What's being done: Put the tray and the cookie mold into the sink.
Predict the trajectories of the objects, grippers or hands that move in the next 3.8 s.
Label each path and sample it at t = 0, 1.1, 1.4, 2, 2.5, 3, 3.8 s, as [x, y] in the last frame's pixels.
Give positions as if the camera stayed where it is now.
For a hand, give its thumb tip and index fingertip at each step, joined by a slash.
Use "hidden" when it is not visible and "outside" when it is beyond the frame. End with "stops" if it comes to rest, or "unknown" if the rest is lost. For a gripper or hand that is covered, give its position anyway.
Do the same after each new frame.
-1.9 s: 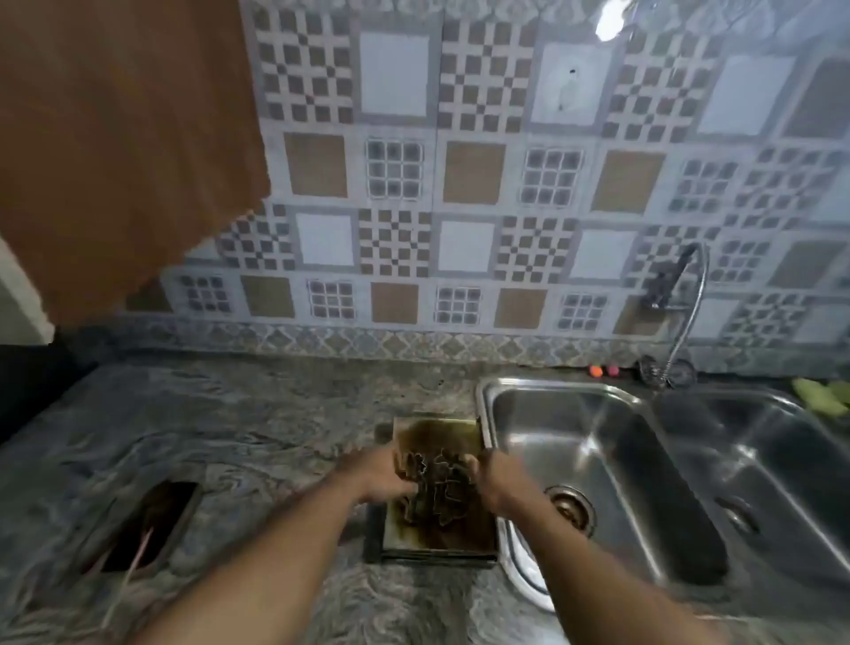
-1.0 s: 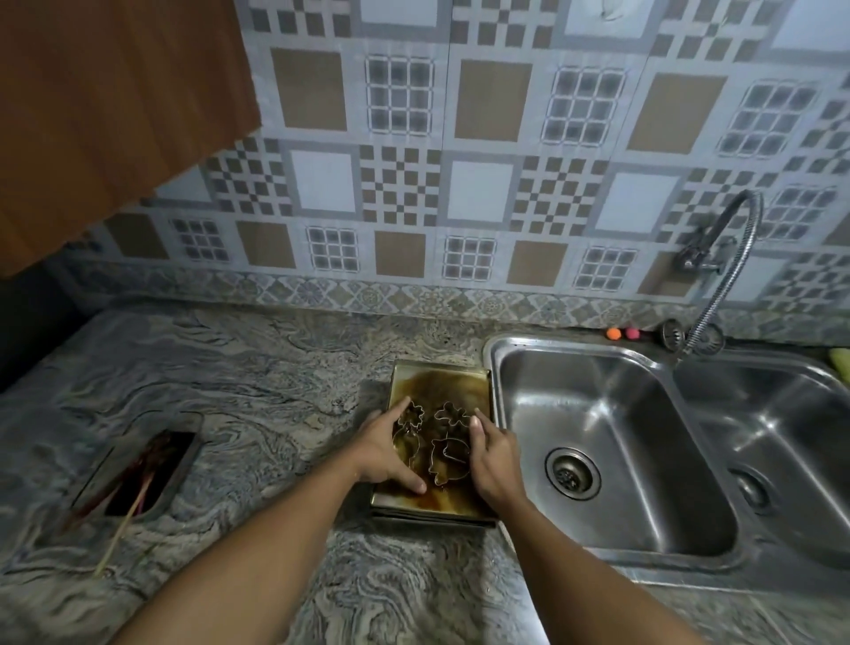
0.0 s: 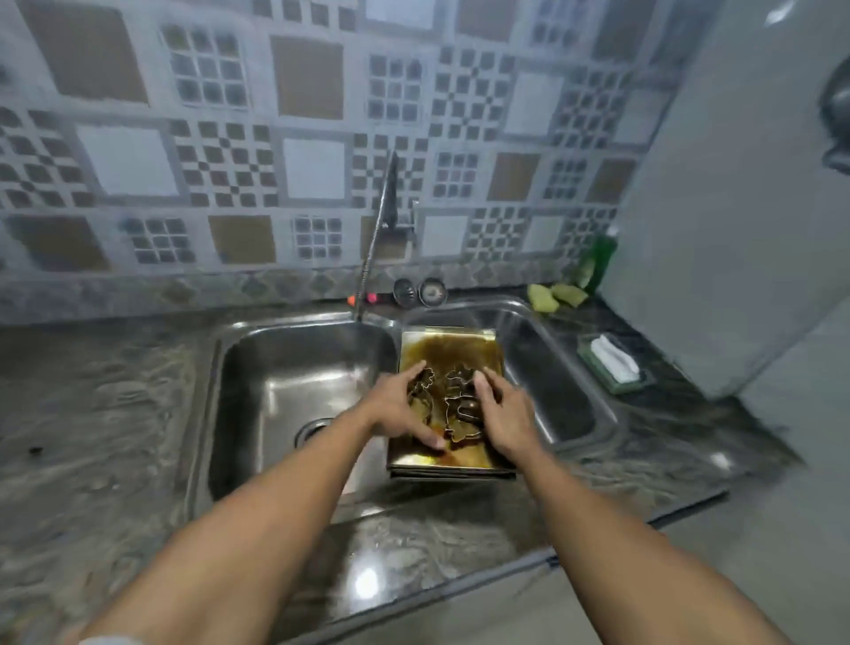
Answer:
stained metal baking tray: [452, 398] [495, 373] [483, 370] [485, 379] stops
bunch of metal cookie cutters: [448, 403] [499, 374] [487, 372] [487, 385] stops
left hand: [452, 448]/[423, 359] [508, 390]/[465, 357] [497, 387]/[454, 352] [486, 408]/[471, 359] [489, 403]/[471, 364] [487, 402]/[475, 373] [493, 404]/[476, 374]
right hand: [475, 371]/[484, 366] [516, 346]/[507, 355] [506, 354]/[502, 352] [500, 406]/[482, 361] [497, 400]/[487, 370] stops

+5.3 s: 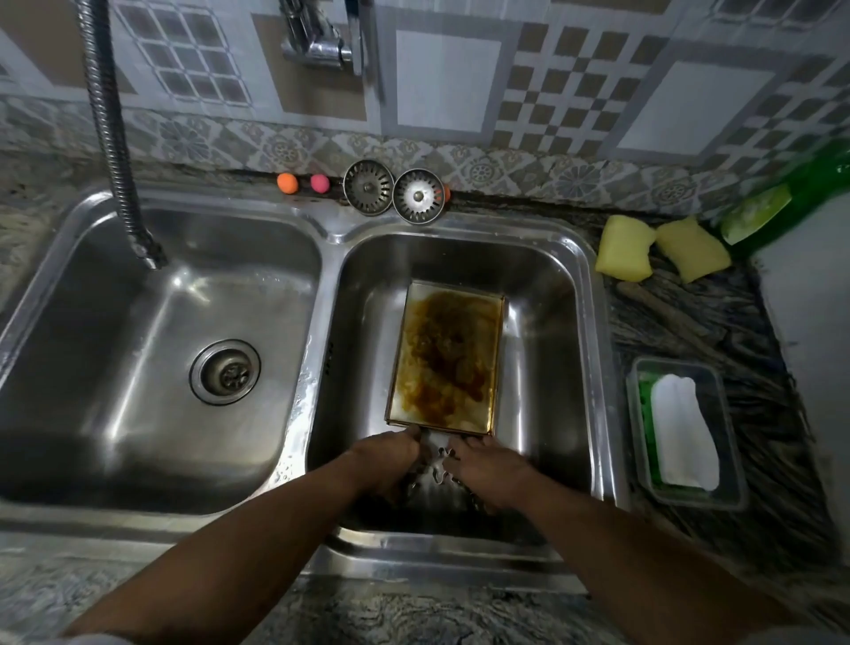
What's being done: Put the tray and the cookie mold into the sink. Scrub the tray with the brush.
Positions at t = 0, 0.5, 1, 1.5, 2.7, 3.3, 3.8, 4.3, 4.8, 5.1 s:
stained metal baking tray: [448, 355] [448, 355] [450, 358] [449, 342] [455, 316] [457, 297] [432, 300] [427, 292] [417, 273] [437, 276]
white scrub brush with green bristles: [680, 431] [680, 431] [680, 431] [680, 431] [686, 421] [492, 261] [461, 274] [471, 268] [438, 274] [436, 223]
left hand: [408, 486]/[416, 464] [430, 430]/[429, 381] [409, 366]/[413, 341] [403, 353]/[404, 316] [407, 336]/[416, 289] [405, 296]/[407, 258] [387, 294]/[385, 258] [382, 286]/[378, 248] [374, 272]/[365, 235] [395, 268]/[387, 229]
right hand: [492, 488]/[445, 452] [476, 460]/[454, 417] [489, 369]/[493, 349] [497, 349]/[501, 326] [714, 414]/[722, 387] [512, 243]/[516, 210] [476, 256]/[477, 228] [489, 250]/[491, 220] [456, 260]/[457, 225] [458, 199]/[462, 173]

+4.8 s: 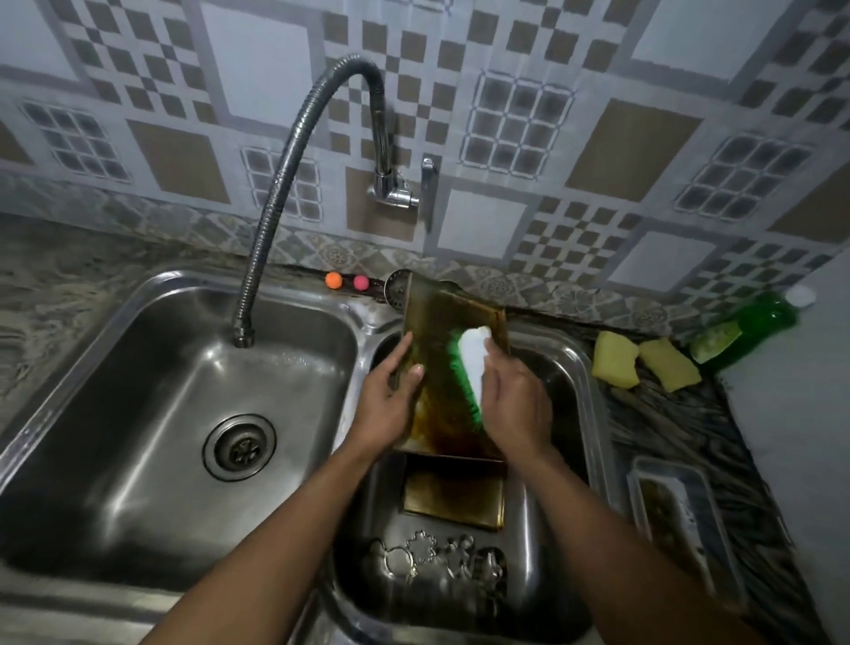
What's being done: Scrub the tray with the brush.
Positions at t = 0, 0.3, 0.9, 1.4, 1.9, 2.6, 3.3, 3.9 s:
stained metal baking tray: [453, 371] [473, 375] [474, 364] [473, 363] [477, 344] [474, 343] [477, 365] [495, 408]
white scrub brush with green bristles: [471, 374] [472, 332] [445, 376] [447, 407] [465, 443] [516, 447] [492, 393] [502, 356]
left hand: [418, 368]/[411, 336] [439, 367]/[432, 334] [418, 349]/[417, 324] [415, 339]/[433, 325] [423, 337]/[435, 317] [429, 342]/[432, 326] [440, 353]/[434, 326] [454, 373]/[462, 365]
right hand: [488, 363]/[487, 335] [492, 315]/[493, 295] [456, 364]/[451, 338] [456, 402]/[444, 374] [472, 425]/[459, 400] [525, 426]/[518, 404] [509, 383]/[510, 354] [522, 342]/[519, 319]

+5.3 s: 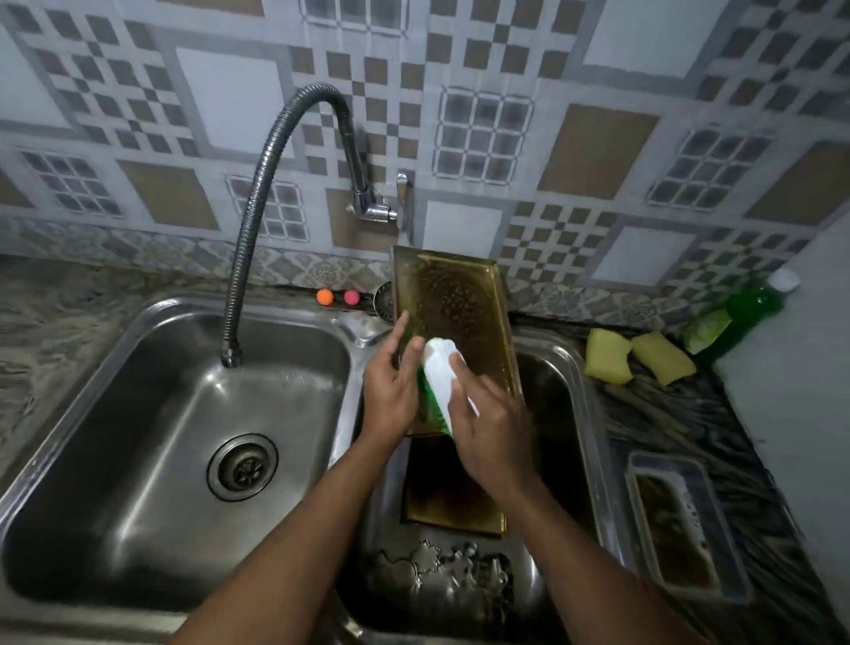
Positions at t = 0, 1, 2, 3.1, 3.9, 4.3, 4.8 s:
stained metal baking tray: [456, 343] [476, 367] [487, 398] [487, 402] [462, 360] [480, 375] [486, 386]
white scrub brush with green bristles: [442, 386] [544, 403] [523, 362] [506, 343] [458, 410] [465, 371] [509, 359]
left hand: [422, 338]/[410, 315] [441, 381]/[429, 331] [455, 368]/[444, 328] [442, 364]/[436, 333] [405, 334]/[397, 307] [428, 344]/[424, 316] [429, 350]/[426, 322]
right hand: [457, 384]/[454, 352] [530, 388]/[538, 361] [540, 350]/[547, 329] [523, 325]/[525, 308] [479, 405]/[475, 369] [486, 357]/[488, 331] [528, 347]/[529, 326]

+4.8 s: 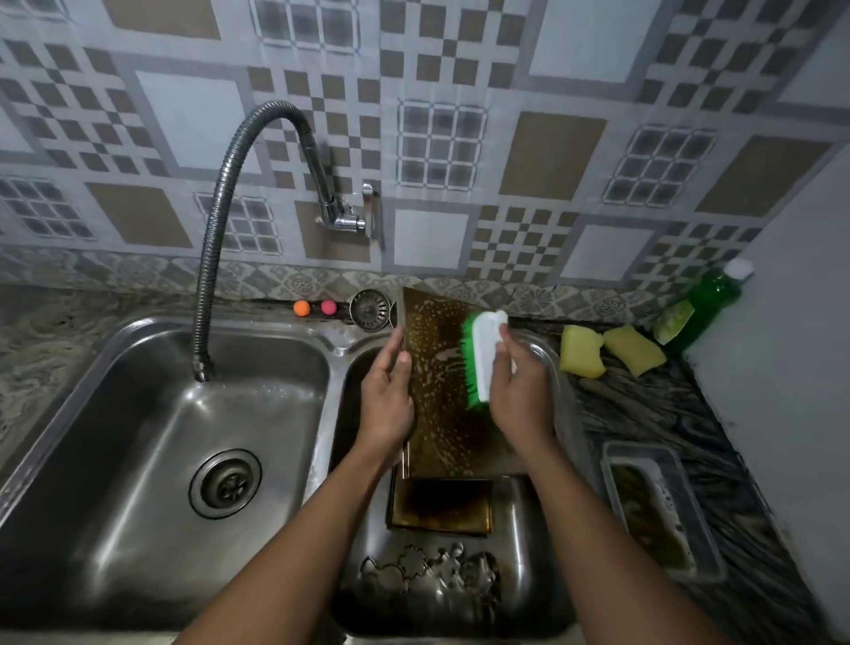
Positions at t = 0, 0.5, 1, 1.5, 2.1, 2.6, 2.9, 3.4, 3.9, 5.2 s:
stained metal baking tray: [462, 386] [459, 410] [446, 403] [467, 411] [497, 421] [502, 430] [452, 449] [227, 462] [213, 476] [207, 483]
white scrub brush with green bristles: [483, 358] [491, 380] [481, 399] [502, 384] [577, 397] [627, 424] [561, 465] [268, 451] [268, 472] [347, 401]
left hand: [404, 353]/[401, 326] [412, 373]/[411, 343] [401, 369]/[401, 342] [445, 376]/[445, 339] [463, 440]/[463, 401] [432, 488]/[432, 427] [374, 512]/[380, 452] [151, 510]/[161, 462] [123, 503]/[148, 444] [260, 433]/[259, 408]
right hand: [500, 345]/[501, 325] [509, 366]/[507, 349] [485, 395]/[481, 367] [460, 414]/[475, 366] [546, 430]/[548, 389] [588, 454]/[590, 417] [532, 488]/[530, 458] [251, 473]/[242, 464] [219, 484]/[235, 470] [341, 413]/[365, 387]

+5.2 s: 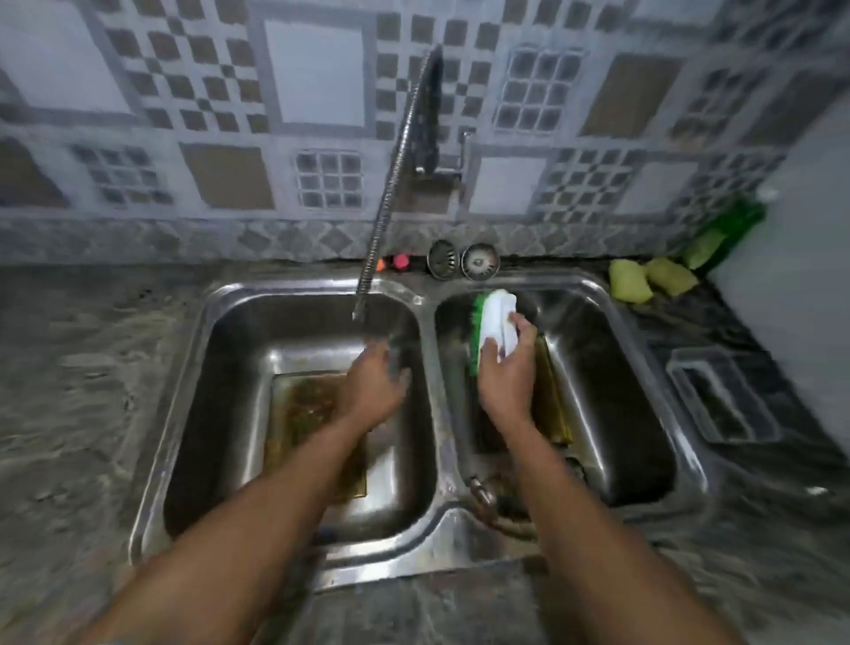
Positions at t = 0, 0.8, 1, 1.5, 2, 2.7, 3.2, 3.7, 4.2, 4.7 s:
stained metal baking tray: [542, 395] [541, 387] [533, 387] [537, 389] [537, 392] [543, 387] [545, 381] [554, 321] [572, 304] [579, 324]
white scrub brush with green bristles: [494, 331] [725, 384] [725, 377] [726, 380] [722, 380] [720, 379] [721, 380] [736, 378] [756, 363] [602, 298]
left hand: [408, 370]/[396, 350] [525, 401]/[510, 394] [505, 399]/[500, 395] [507, 405]/[505, 384] [500, 395]/[500, 384] [511, 382]/[501, 362] [527, 388]/[530, 360] [539, 368]/[534, 323] [554, 347]/[546, 307] [552, 315]/[535, 276]
right hand: [492, 341]/[508, 317] [736, 381]/[733, 369] [736, 374]/[731, 363] [735, 378]/[731, 367] [732, 377]/[729, 368] [730, 378]/[729, 368] [732, 378]/[729, 369] [746, 378]/[742, 367] [770, 358]/[766, 347] [621, 285]/[611, 271]

